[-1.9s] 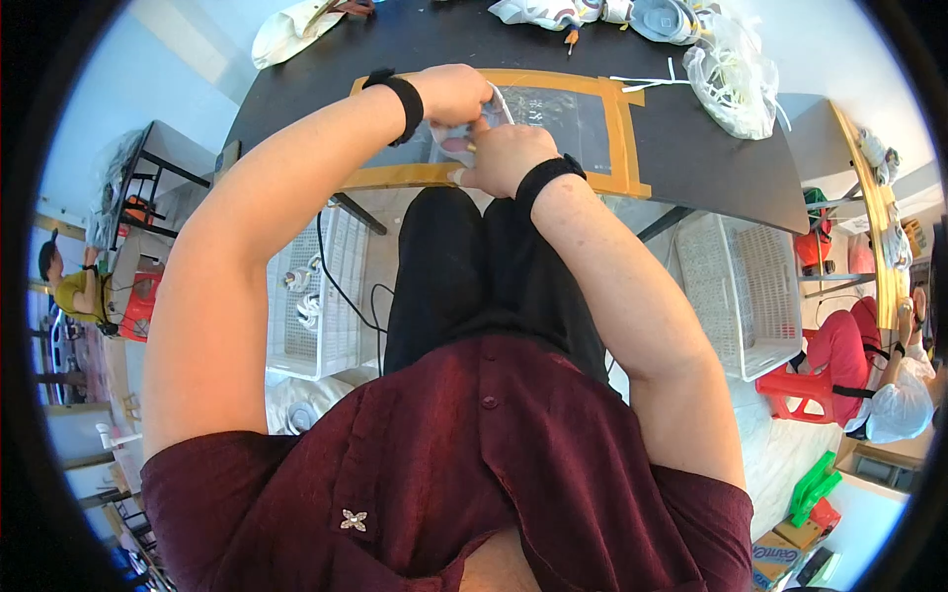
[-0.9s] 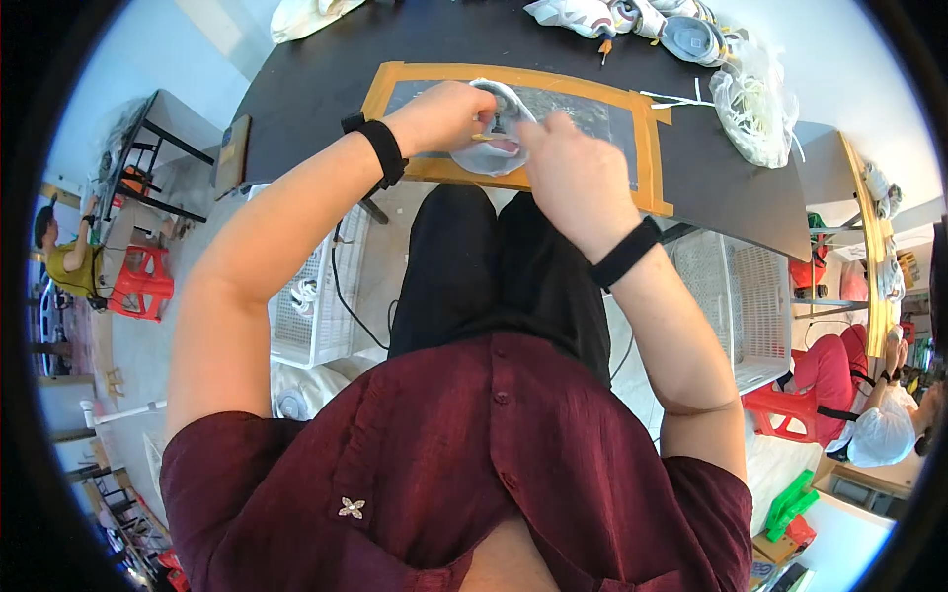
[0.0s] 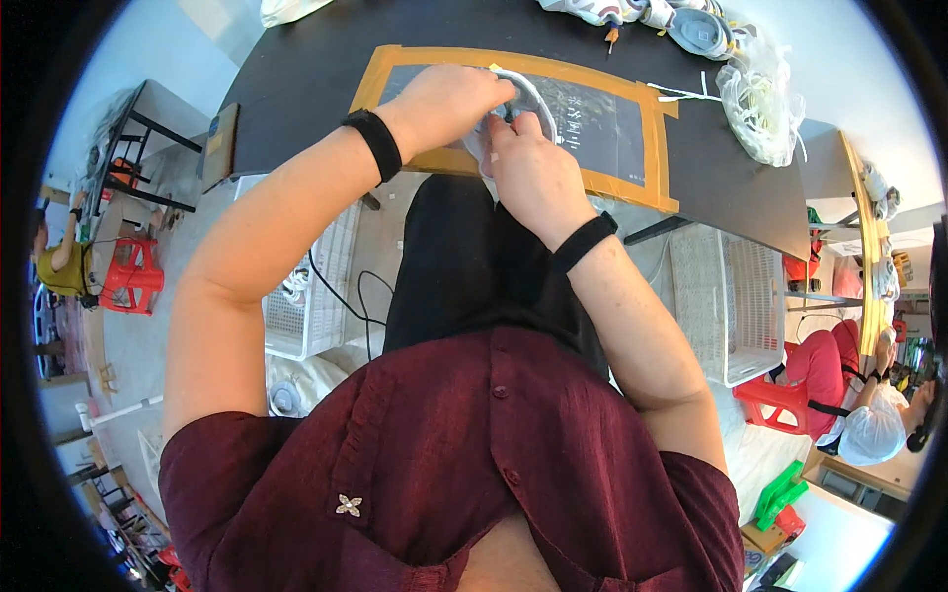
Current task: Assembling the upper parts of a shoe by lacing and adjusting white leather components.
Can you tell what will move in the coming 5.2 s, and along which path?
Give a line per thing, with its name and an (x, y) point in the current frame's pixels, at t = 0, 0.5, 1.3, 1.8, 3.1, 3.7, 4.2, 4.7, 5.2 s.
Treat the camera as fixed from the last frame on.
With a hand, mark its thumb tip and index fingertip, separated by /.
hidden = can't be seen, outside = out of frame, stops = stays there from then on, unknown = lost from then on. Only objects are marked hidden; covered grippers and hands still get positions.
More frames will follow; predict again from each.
left hand: (488, 107)/(489, 102) (486, 101)/(503, 89) (483, 104)/(499, 96) (474, 156)/(486, 133) (483, 190)/(498, 150) stops
right hand: (497, 156)/(499, 131) (490, 156)/(502, 140) (490, 158)/(501, 137) (518, 135)/(526, 133) (525, 126)/(521, 120) (508, 145)/(516, 125) (519, 120)/(513, 119) (504, 151)/(518, 126) (508, 113)/(504, 114)

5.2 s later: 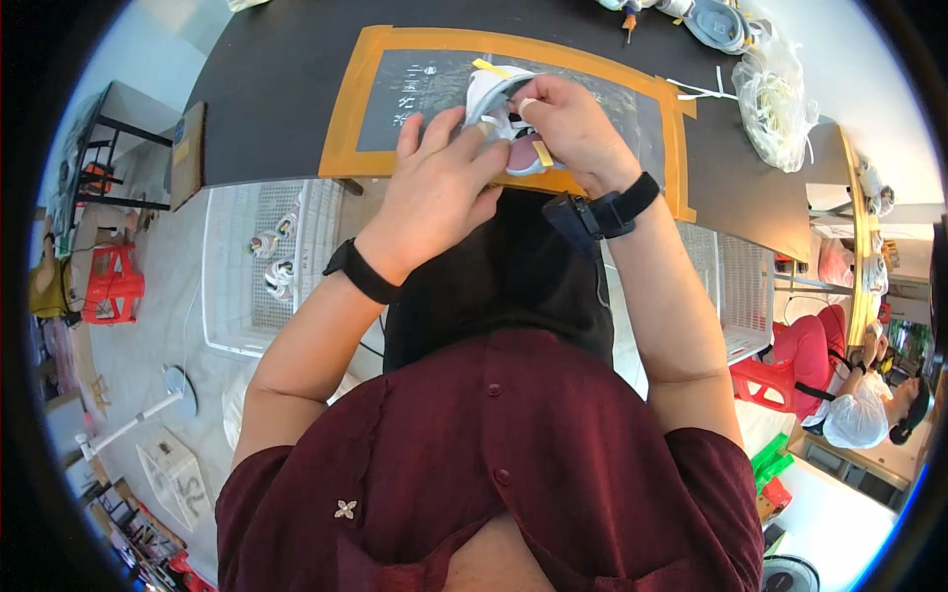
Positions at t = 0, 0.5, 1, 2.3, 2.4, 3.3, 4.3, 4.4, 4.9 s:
left hand: (488, 190)/(502, 153) (474, 187)/(496, 136) (486, 99)/(497, 84) (476, 103)/(494, 90) (475, 103)/(494, 89) (480, 96)/(493, 87) (484, 84)/(495, 78) (486, 85)/(497, 79) (485, 90)/(493, 85)
right hand: (518, 108)/(513, 109) (530, 134)/(530, 120) (514, 165)/(513, 153) (504, 165)/(500, 126) (505, 165)/(501, 126) (501, 151)/(498, 124) (496, 151)/(507, 119) (494, 148)/(506, 115) (488, 151)/(499, 116)

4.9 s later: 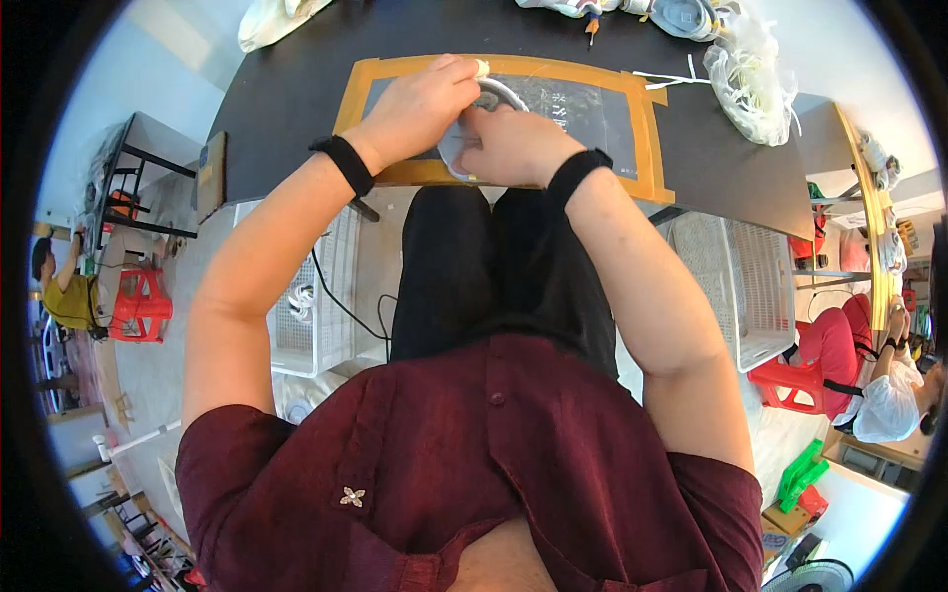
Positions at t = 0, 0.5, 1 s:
white shoe upper with grey lining: (478, 121) (482, 126) (503, 204)
left hand: (457, 104)/(463, 99) (438, 120)/(447, 107) (465, 165)/(481, 171)
right hand: (464, 157)/(476, 127) (534, 183)/(517, 140) (541, 246)/(538, 215)

